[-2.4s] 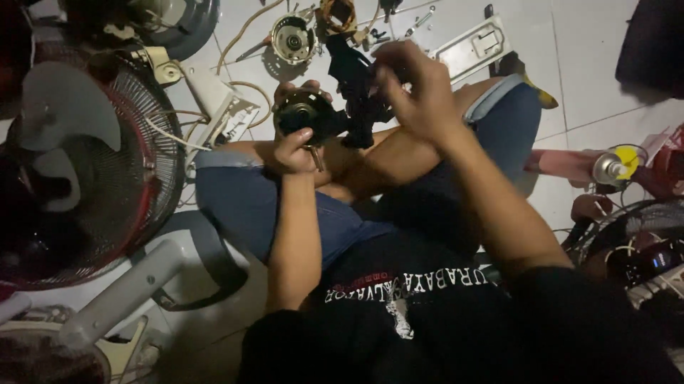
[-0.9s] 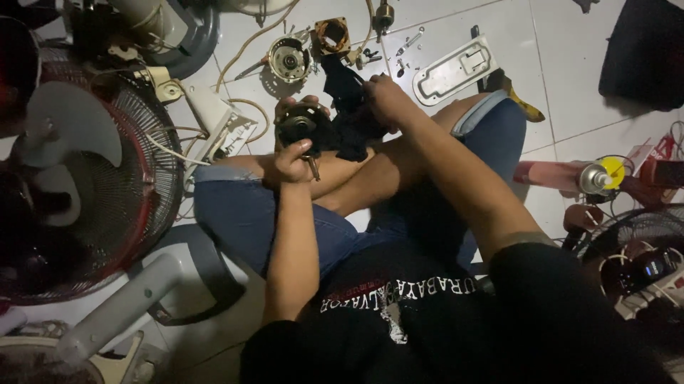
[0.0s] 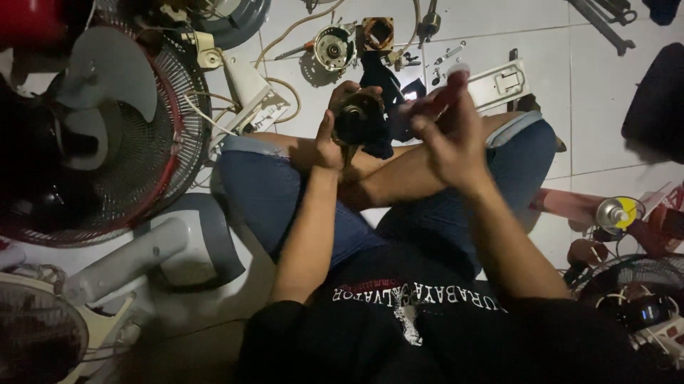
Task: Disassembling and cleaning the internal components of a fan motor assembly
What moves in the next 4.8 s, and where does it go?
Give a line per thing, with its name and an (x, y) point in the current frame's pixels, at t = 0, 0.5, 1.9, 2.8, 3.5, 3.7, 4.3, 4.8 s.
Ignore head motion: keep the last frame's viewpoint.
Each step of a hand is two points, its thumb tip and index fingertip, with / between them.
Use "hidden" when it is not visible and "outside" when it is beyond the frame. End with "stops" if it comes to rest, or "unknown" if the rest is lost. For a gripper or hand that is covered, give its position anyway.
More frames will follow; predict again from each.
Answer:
round metal motor end housing: (356, 115) (355, 114) (365, 120) (362, 119) (371, 116) (370, 116) (360, 118) (365, 120)
small black cleaning rag: (373, 135) (361, 131) (377, 129) (366, 126) (372, 112) (372, 108) (368, 105) (368, 114)
red-handled screwdriver: (436, 99) (415, 126) (431, 128) (402, 145) (381, 164) (400, 149) (425, 135) (400, 147)
left hand: (323, 113)/(352, 86) (330, 108)/(356, 85) (340, 111)/(365, 90) (333, 110)/(358, 92) (351, 129)/(353, 111) (344, 99)/(371, 100) (335, 103)/(337, 100) (334, 104)/(365, 99)
right hand: (414, 119)/(423, 100) (368, 133)/(383, 128) (392, 129)/(397, 123) (385, 147)/(387, 138) (365, 158)/(363, 127) (374, 142)/(370, 122) (389, 130)/(396, 121) (362, 131)/(365, 123)

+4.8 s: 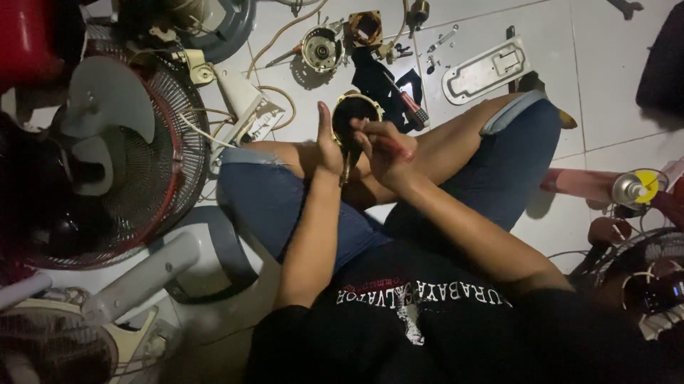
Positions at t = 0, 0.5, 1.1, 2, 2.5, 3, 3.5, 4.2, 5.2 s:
small black cleaning rag: (355, 115) (355, 120) (358, 121) (355, 125) (359, 129) (355, 129) (348, 135) (350, 132) (354, 141)
red-handled screwdriver: (390, 145) (396, 131) (389, 149) (387, 152) (394, 138) (400, 134) (404, 126) (405, 136) (397, 127)
left hand: (323, 107)/(355, 99) (324, 98)/(358, 102) (327, 106)/(355, 95) (327, 110)/(347, 93) (338, 109)/(357, 97) (341, 117)/(353, 93) (324, 122)/(346, 96) (322, 124)/(345, 97) (335, 117)/(361, 103)
right hand: (351, 132)/(353, 124) (355, 125)/(360, 122) (382, 149)/(380, 139) (374, 141)/(372, 128) (367, 123)/(369, 114) (372, 131)/(379, 133) (364, 127)/(367, 126) (366, 125)/(371, 123) (362, 139)/(373, 142)

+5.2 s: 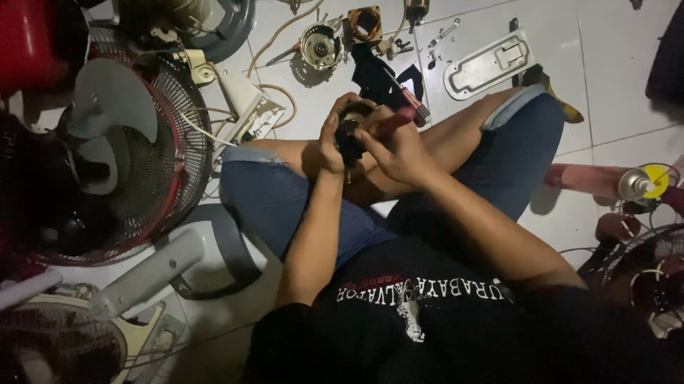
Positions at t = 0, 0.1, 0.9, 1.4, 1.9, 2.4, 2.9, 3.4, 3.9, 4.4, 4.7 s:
round metal motor end housing: (356, 125) (355, 126) (360, 131) (364, 130) (356, 126) (355, 127) (356, 126) (357, 127) (352, 124) (346, 130) (345, 142)
small black cleaning rag: (348, 139) (349, 138) (358, 133) (364, 126) (347, 132) (361, 127) (362, 123) (357, 119) (354, 114) (379, 109) (377, 123)
red-handled screwdriver: (391, 123) (387, 127) (401, 142) (409, 139) (388, 139) (431, 132) (396, 142) (408, 127) (386, 148) (445, 114) (374, 108)
left hand: (330, 115)/(356, 99) (331, 114)/(355, 99) (341, 113)/(368, 102) (337, 117)/(362, 105) (330, 111)/(355, 97) (328, 115)/(358, 98) (329, 114)/(354, 97) (335, 113)/(358, 100) (329, 111)/(352, 98) (320, 119)/(346, 100) (313, 142)/(338, 112)
right hand: (356, 136)/(368, 139) (364, 146)/(376, 148) (377, 140)/(374, 115) (379, 125)/(381, 118) (356, 140)/(363, 138) (384, 126)/(388, 122) (376, 138)/(378, 131) (369, 116)/(367, 109) (367, 129)/(376, 126) (403, 100)/(406, 87) (391, 107)/(396, 106)

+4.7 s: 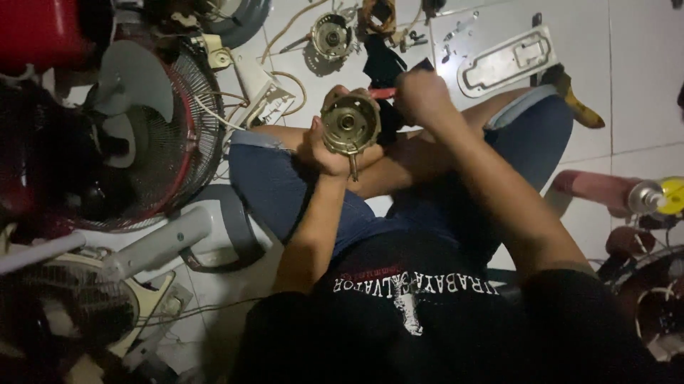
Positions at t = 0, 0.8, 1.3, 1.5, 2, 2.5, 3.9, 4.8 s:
round metal motor end housing: (349, 123) (349, 148) (349, 169) (343, 171) (346, 159) (346, 90) (340, 72) (336, 75)
red aerosol spray can: (609, 190) (609, 190) (609, 184) (608, 182) (642, 203) (417, 181) (380, 167) (385, 167)
left hand: (318, 120)/(346, 91) (308, 151)/(332, 110) (310, 180)/(328, 134) (303, 180)/(320, 136) (305, 162)/(330, 121) (312, 89)/(320, 78) (317, 63)/(325, 54) (314, 66)/(326, 54)
right hand: (405, 93)/(410, 93) (539, 95)/(571, 64) (604, 184)/(676, 192) (609, 175)/(677, 192) (640, 192)/outside (394, 201)/(417, 163) (365, 173)/(371, 138) (373, 173)/(375, 137)

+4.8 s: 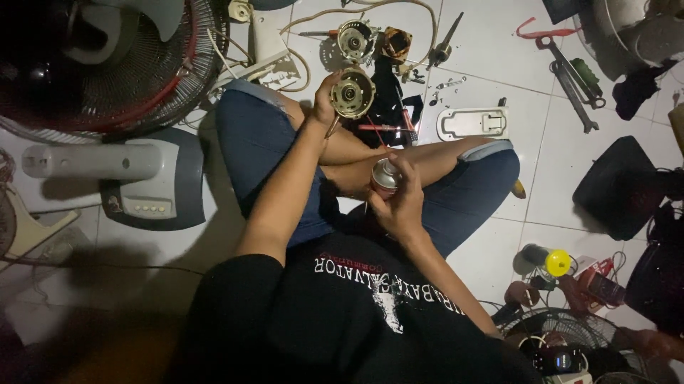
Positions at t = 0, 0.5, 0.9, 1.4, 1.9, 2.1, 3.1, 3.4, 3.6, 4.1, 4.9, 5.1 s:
small black cleaning rag: (383, 119) (383, 119) (383, 119) (383, 119) (383, 119) (383, 119) (383, 119) (380, 118) (382, 116) (385, 105) (367, 97) (362, 95)
larger black cloth: (386, 85) (386, 85) (386, 85) (386, 85) (386, 85) (386, 85) (385, 83) (381, 82) (379, 90) (389, 100) (411, 123) (411, 123)
red aerosol spray can: (384, 187) (408, 186) (574, 215) (519, 236) stops
left hand: (335, 77)/(350, 72) (330, 73)/(345, 70) (333, 75)/(349, 76) (335, 80)/(349, 80) (326, 79)/(344, 78) (329, 77)/(343, 80) (328, 85)/(344, 84) (328, 84)/(344, 81) (324, 89)/(339, 85) (332, 84)/(347, 81) (357, 79)/(376, 80) (354, 79)/(373, 80)
right hand: (371, 188)/(393, 156) (389, 189)/(427, 155) (586, 212)/(668, 232) (524, 227)/(573, 246) (521, 235)/(558, 254) (536, 224)/(563, 228) (398, 88)/(397, 82) (393, 92)/(389, 89) (389, 92)/(388, 86) (392, 91)/(401, 83) (357, 99)/(363, 91) (350, 109)/(362, 94)

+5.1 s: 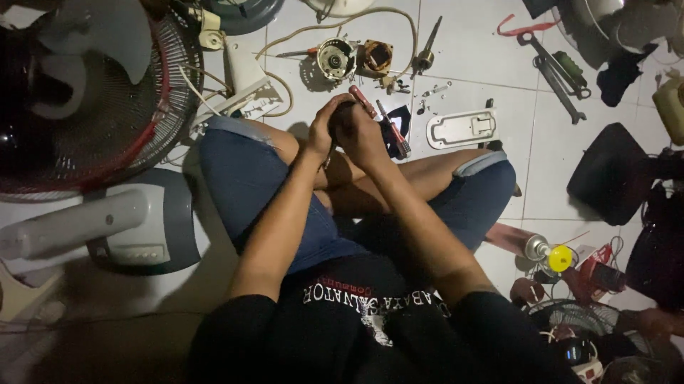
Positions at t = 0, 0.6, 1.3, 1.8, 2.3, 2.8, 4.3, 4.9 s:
round metal motor end housing: (339, 119) (338, 120) (341, 126) (342, 129) (343, 125) (339, 126) (350, 135) (343, 134)
small black cleaning rag: (342, 117) (344, 114) (348, 123) (348, 124) (348, 126) (344, 137) (358, 133) (374, 139)
left hand: (333, 101)/(352, 99) (327, 103)/(345, 102) (329, 106)/(347, 104) (331, 107)/(348, 103) (332, 108)/(351, 105) (327, 107)/(347, 103) (344, 123)/(358, 113) (326, 119)/(351, 110)
right hand: (331, 132)/(341, 116) (337, 122)/(333, 116) (342, 123)/(348, 111) (345, 126)/(349, 117) (347, 126)/(348, 123) (334, 132)/(334, 130) (346, 145)/(341, 150) (365, 153)/(363, 147)

